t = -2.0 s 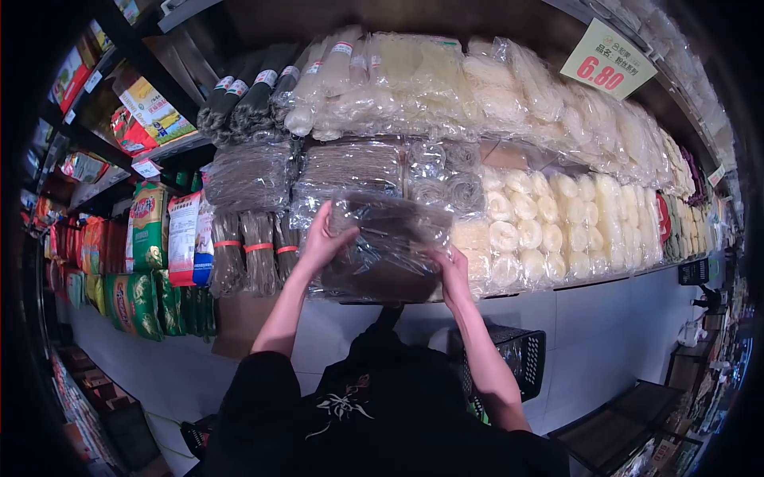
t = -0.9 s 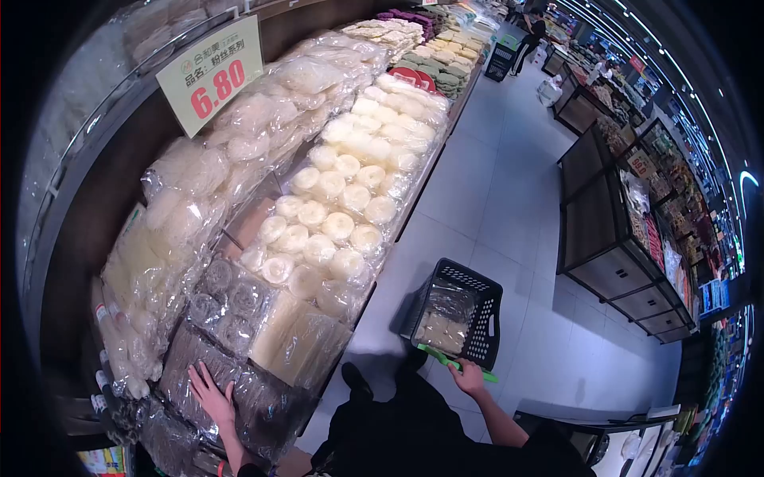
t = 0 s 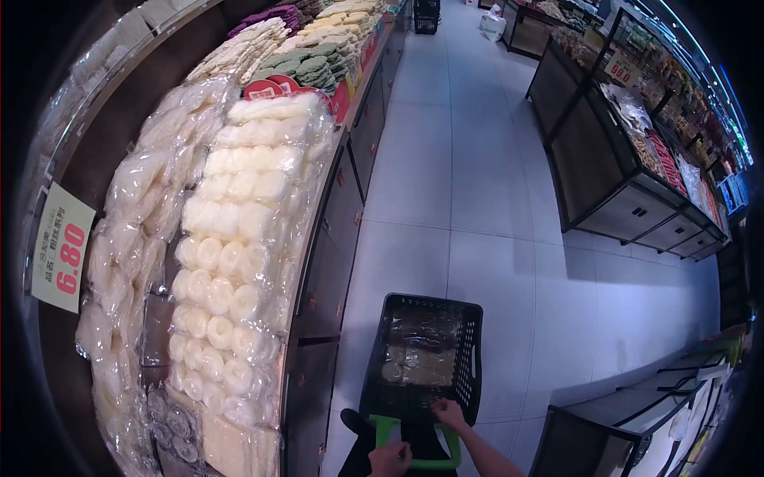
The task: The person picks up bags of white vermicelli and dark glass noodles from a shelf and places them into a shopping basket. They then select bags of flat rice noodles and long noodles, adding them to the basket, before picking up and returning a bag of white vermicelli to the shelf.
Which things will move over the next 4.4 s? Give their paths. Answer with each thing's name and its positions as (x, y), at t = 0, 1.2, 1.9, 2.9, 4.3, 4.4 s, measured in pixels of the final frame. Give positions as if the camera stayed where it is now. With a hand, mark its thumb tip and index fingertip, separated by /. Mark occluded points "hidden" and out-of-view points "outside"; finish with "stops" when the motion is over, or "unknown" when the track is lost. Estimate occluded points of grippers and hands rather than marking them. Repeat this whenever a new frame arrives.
bag of long dark glass noodles: (424, 329) (418, 329) (382, 448) outside stops
left hand: (410, 444)/(407, 443) (403, 450)/(402, 452) (307, 472)/(306, 460) outside outside outside
right hand: (432, 408)/(432, 405) (428, 340)/(433, 347) (389, 463)/(408, 472) outside outside/(211, 468) outside/(209, 468)

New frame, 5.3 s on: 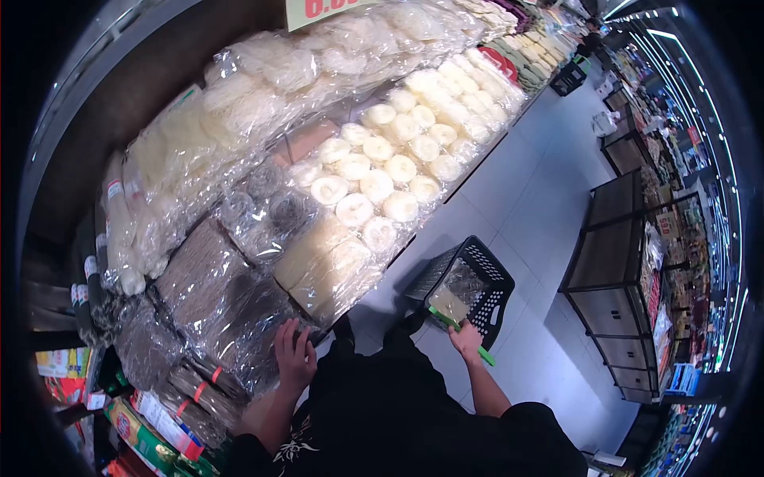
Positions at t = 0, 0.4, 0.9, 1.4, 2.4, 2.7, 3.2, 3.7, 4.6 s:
black shopping basket with green handle: (466, 290) (462, 300) (457, 317) (458, 313) (458, 311) (458, 312) (464, 313) (449, 315) (449, 315)
bag of square pale rice noodle blocks: (450, 303) (450, 303) (450, 303) (450, 303) (439, 320) (456, 312) (499, 306) (384, 344) (185, 388)
left hand: (307, 345)/(307, 329) (384, 336)/(394, 328) (457, 361)/(454, 356) (451, 362)/(452, 356) (454, 357)/(456, 352) (456, 357)/(456, 352) (452, 356)/(453, 336) (359, 340)/(362, 318) (172, 406)/(166, 393)
right hand: (451, 329)/(461, 324) (444, 337)/(451, 335) (451, 353)/(448, 349) (450, 340)/(455, 334) (439, 328)/(441, 326) (448, 330)/(450, 326) (490, 336)/(499, 330) (415, 385)/(431, 369) (277, 382)/(266, 361)

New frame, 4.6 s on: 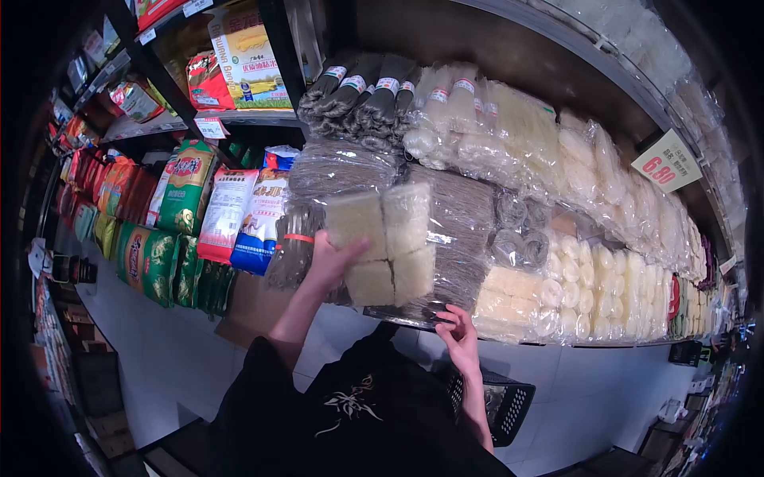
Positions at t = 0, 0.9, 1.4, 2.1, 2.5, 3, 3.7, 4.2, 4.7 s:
black shopping basket with green handle: (499, 408) (499, 408) (499, 408) (499, 408) (499, 417) (505, 423) (500, 421) (496, 417) (515, 415)
bag of square pale rice noodle blocks: (384, 247) (469, 289) (510, 307) stops
left hand: (364, 240)/(363, 226) (467, 282)/(467, 269) (489, 329)/(481, 322) (487, 319)/(486, 311) (475, 353)/(478, 335) (488, 430)/(497, 427) (471, 434)/(474, 431) (473, 434)/(475, 432) (478, 436)/(480, 434)
right hand: (438, 327)/(448, 308) (483, 351)/(480, 331) (533, 319)/(547, 310) (495, 404)/(512, 404) (472, 420)/(477, 421) (473, 425)/(475, 422) (470, 416)/(472, 424) (478, 413)/(470, 417) (482, 425)/(474, 428)

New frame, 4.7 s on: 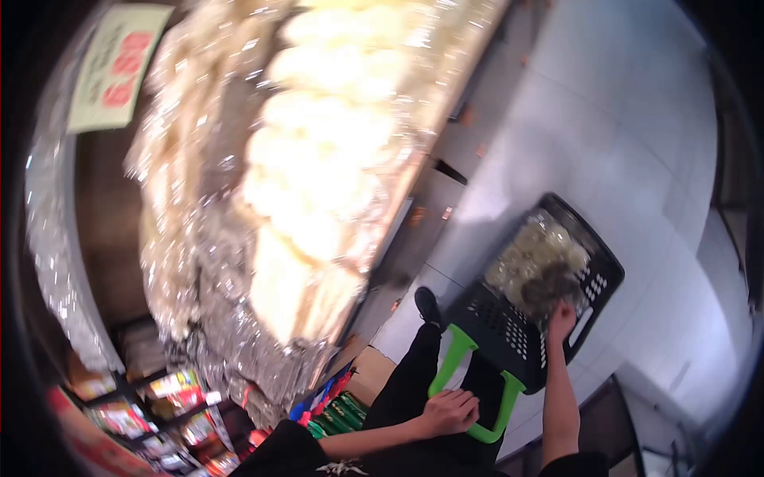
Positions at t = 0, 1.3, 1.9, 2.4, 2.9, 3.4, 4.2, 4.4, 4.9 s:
black shopping basket with green handle: (535, 292) (322, 406) (322, 406) (432, 355) (490, 347) (540, 312) (551, 286) (547, 285) (534, 293)
bag of dark round noodle nests: (552, 290) (209, 261) (209, 250) (219, 255) stops
bag of white vermicelli nests: (549, 290) (549, 290) (549, 290) (549, 290) (549, 290) (549, 290) (556, 282) (558, 278) (553, 309)
left hand: (472, 404)/(473, 400) (192, 280)/(202, 270) (199, 272)/(191, 276) (204, 253)/(183, 235) (217, 285)/(194, 266) (461, 408)/(445, 410) (459, 405)/(454, 409) (456, 409)/(453, 412) (461, 413)/(456, 410)
right hand: (561, 299)/(557, 311) (188, 243)/(194, 232) (401, 415)/(406, 404) (441, 409)/(457, 401) (436, 409)/(449, 402) (496, 377)/(495, 370) (529, 295)/(543, 304) (534, 293)/(539, 299) (556, 333)/(555, 330)

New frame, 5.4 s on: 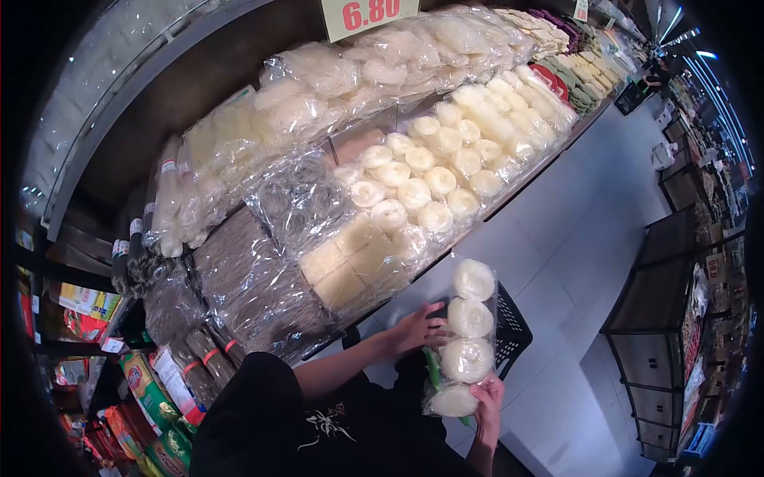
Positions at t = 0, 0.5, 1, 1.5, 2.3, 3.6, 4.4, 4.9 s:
black shopping basket with green handle: (501, 334) (501, 334) (501, 334) (501, 334) (500, 314) (517, 298) stops
bag of white vermicelli nests: (467, 337) (458, 322) (468, 259) (425, 173) (430, 165) hidden (431, 165) (431, 165)
bag of white vermicelli nests: (474, 328) (474, 328) (474, 328) (474, 328) (474, 328) (486, 306) (524, 320) (563, 270)
left hand: (435, 307)/(449, 314) (451, 277)/(453, 274) (447, 200)/(446, 199) (399, 136)/(397, 140) (455, 182)/(429, 156) (458, 198)/(444, 179) (420, 158)/(399, 137) (455, 174)/(443, 160)
right hand: (471, 384)/(474, 377) (482, 387)/(479, 358) (510, 295)/(506, 291) (470, 194)/(481, 199) (501, 369)/(499, 374) (482, 315)/(487, 322) (538, 322)/(533, 326) (582, 281)/(584, 284)

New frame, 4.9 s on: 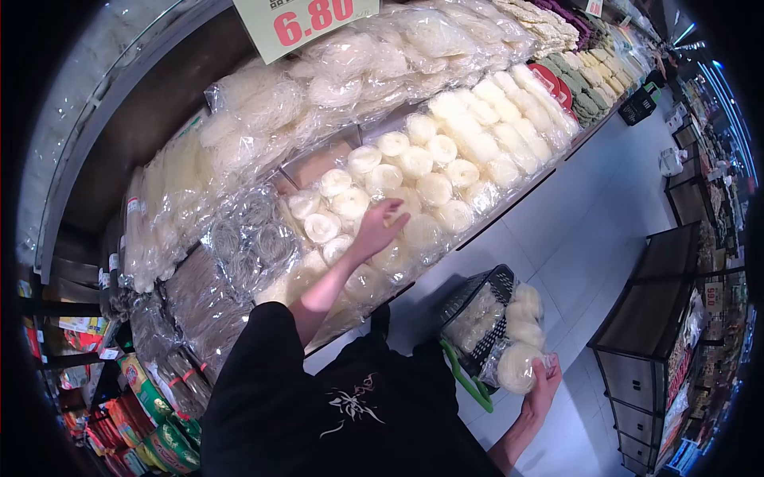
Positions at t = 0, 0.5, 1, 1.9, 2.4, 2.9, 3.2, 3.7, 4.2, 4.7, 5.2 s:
black shopping basket with green handle: (480, 324) (480, 324) (480, 324) (490, 325) (504, 327) (506, 318) (495, 318) (511, 314) (525, 336) stops
bag of white vermicelli nests: (522, 336) (368, 248) (365, 215) stops
bag of white vermicelli nests: (469, 315) (469, 315) (469, 315) (469, 315) (469, 315) (469, 315) (467, 302) (482, 300) (504, 348) (507, 336) (504, 331)
left hand: (408, 219)/(399, 197) (317, 195)/(347, 194) (336, 175)/(329, 171) (394, 232)/(382, 204) (478, 385)/(470, 383) (472, 385)/(470, 380) (471, 386)/(470, 380) (474, 383)/(470, 380) (481, 323)/(476, 336) (530, 311)/(536, 289) (506, 341)/(520, 304)
right hand: (537, 359)/(540, 358) (410, 294)/(413, 273) (405, 254)/(410, 252) (457, 364)/(463, 365) (481, 360)/(480, 357) (452, 325)/(455, 328) (449, 317)/(452, 325) (471, 316)/(470, 320) (505, 358)/(505, 358) (468, 392)/(474, 390) (454, 387)/(465, 390)

